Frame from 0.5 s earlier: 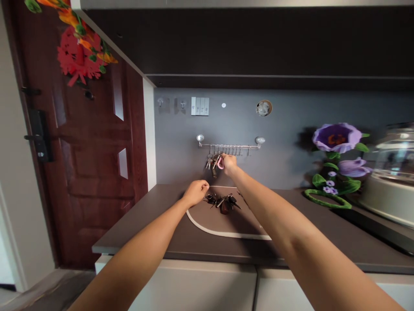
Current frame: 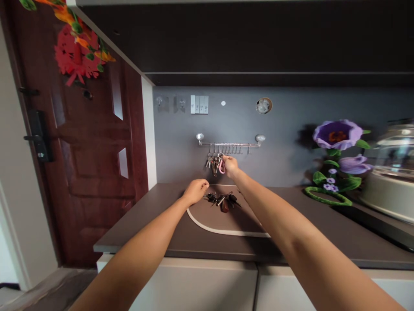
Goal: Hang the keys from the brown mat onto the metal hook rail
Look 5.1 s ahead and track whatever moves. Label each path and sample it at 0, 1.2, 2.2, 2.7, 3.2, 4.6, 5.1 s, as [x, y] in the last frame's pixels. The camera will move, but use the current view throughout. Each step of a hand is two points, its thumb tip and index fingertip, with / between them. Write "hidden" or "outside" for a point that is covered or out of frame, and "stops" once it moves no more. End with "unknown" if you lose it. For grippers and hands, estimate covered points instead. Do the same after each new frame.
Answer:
black-headed key on a ring: hidden hidden hidden [209, 189] [211, 186] [225, 157] [224, 157]
left hand: [208, 185]/[209, 189] [207, 196]/[213, 193] [208, 190]/[208, 194] [209, 183]/[207, 189] [212, 182]/[210, 187] [211, 187]/[211, 191] [212, 187]/[211, 192]
right hand: [223, 156]/[222, 158] [218, 186]/[216, 184] [216, 190]/[213, 189] [214, 188]/[211, 185] [213, 185]/[212, 186] [227, 154]/[227, 154] [225, 153]/[224, 153]

